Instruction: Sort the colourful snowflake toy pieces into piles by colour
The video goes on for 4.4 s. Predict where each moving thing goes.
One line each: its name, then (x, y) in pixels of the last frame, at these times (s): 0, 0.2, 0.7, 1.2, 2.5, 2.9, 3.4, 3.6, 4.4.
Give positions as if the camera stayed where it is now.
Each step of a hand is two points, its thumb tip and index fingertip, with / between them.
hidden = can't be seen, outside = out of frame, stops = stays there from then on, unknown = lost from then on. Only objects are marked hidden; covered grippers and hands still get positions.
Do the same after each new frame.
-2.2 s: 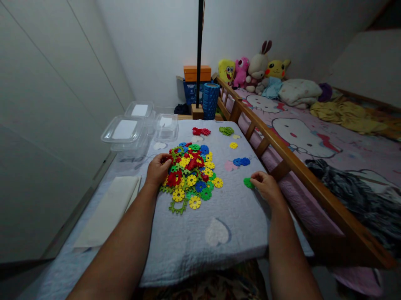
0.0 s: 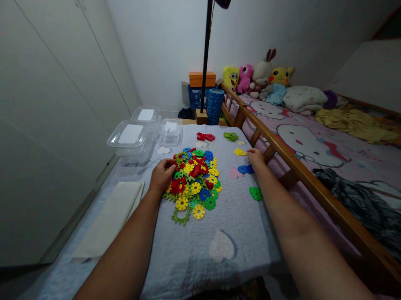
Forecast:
blue snowflake piece: (209, 155) (209, 155) (208, 155) (221, 156) (249, 169) (249, 169) (249, 169) (249, 169) hidden
blue snowflake piece: hidden hidden hidden hidden (209, 155) (208, 155) (213, 153) (212, 155) (251, 167)
right hand: (247, 155)/(245, 152) (234, 157)/(231, 155) (210, 159)/(209, 155) (225, 157)/(226, 156) (215, 157)/(214, 153) (210, 155)/(210, 152) (215, 155)/(215, 153) (216, 157)/(217, 155) (253, 165)/(254, 164)

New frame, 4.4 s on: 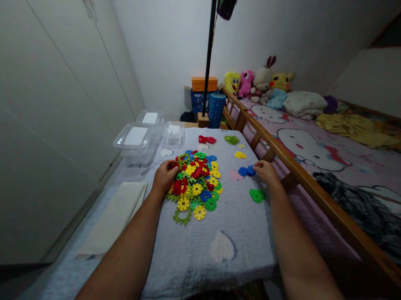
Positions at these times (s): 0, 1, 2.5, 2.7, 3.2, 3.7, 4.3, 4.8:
blue snowflake piece: (213, 157) (213, 157) (247, 172) (248, 172) (249, 174) (249, 174) hidden hidden
yellow snowflake piece: (216, 174) (216, 174) (216, 174) (216, 174) (216, 174) (216, 175) (220, 173) (231, 163)
right hand: (253, 167)/(254, 167) (217, 159)/(215, 155) (249, 171)/(247, 169) (237, 170)/(234, 168) (219, 176)/(218, 173) (219, 177)/(219, 176) (222, 171)/(223, 172) unknown

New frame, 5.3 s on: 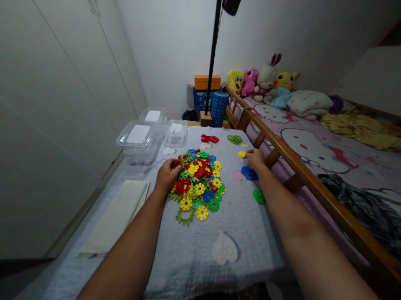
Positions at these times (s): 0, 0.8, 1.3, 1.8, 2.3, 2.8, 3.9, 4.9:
yellow snowflake piece: (217, 165) (220, 165) (250, 154) stops
yellow snowflake piece: hidden hidden (215, 166) (215, 166) (216, 165) (219, 162) (241, 154) (238, 154)
right hand: (246, 155)/(245, 155) (224, 165)/(223, 164) (253, 156)/(253, 155) unknown

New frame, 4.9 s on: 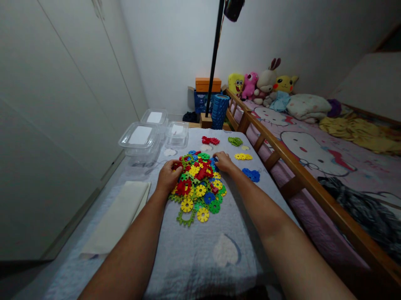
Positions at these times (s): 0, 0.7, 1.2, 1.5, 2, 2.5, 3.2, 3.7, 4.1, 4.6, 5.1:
blue snowflake piece: (214, 159) (254, 169) (253, 174) (255, 175) (255, 175) hidden hidden hidden hidden hidden hidden
yellow snowflake piece: (217, 176) (217, 176) (217, 176) (217, 176) (219, 181) (238, 164) (249, 157) stops
green snowflake piece: hidden hidden hidden hidden hidden (222, 187) (222, 187) (222, 187) (222, 187) (223, 185) (259, 192)
right hand: (217, 162)/(213, 158) (255, 168)/(256, 167) (257, 172)/(256, 171) (232, 179)/(230, 178) (219, 187)/(220, 182) (240, 164)/(241, 165) (253, 161)/(253, 160) (251, 160)/(250, 159) (221, 184)/(219, 180) (223, 186)/(223, 183) (257, 188)/(258, 187)

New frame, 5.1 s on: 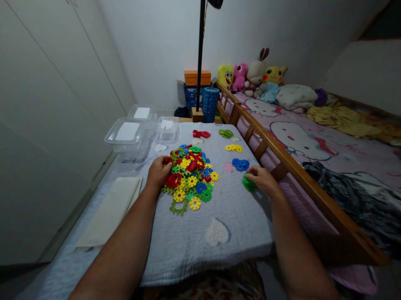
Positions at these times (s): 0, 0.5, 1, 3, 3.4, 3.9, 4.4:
right hand: (246, 175)/(247, 175) (245, 182)/(244, 181) (208, 179)/(208, 176) (201, 141)/(198, 138) (206, 144)/(202, 141) (203, 144)/(200, 139) (192, 150)/(193, 147)

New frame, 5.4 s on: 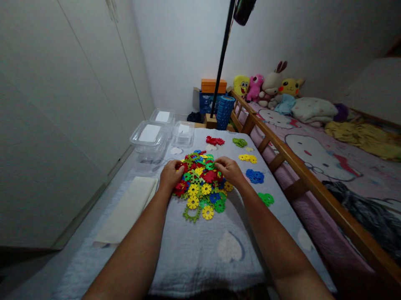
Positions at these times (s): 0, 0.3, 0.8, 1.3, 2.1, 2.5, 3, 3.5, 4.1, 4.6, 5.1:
green snowflake piece: (211, 165) (245, 173) (261, 199) (263, 198) (264, 200) (264, 200) (264, 200) (264, 200) (264, 200) hidden hidden
yellow snowflake piece: (229, 186) (229, 186) (229, 186) (229, 186) (229, 186) (230, 186) (234, 181) (244, 159) stops
left hand: (183, 167)/(183, 166) (184, 167)/(183, 167) (190, 174)/(186, 167) (190, 174)/(185, 168) (189, 173)/(185, 168) (192, 216)/(186, 180) (200, 215)/(194, 180) (195, 179)/(192, 170) (187, 165)/(184, 164) stops
right hand: (215, 164)/(212, 165) (247, 171)/(245, 170) (262, 197)/(261, 197) (261, 198)/(260, 190) (235, 190)/(232, 183) (231, 190)/(231, 187) (237, 182)/(237, 183) (248, 160)/(246, 158) (248, 158)/(246, 157) (224, 174)/(217, 168) (229, 173)/(221, 171)

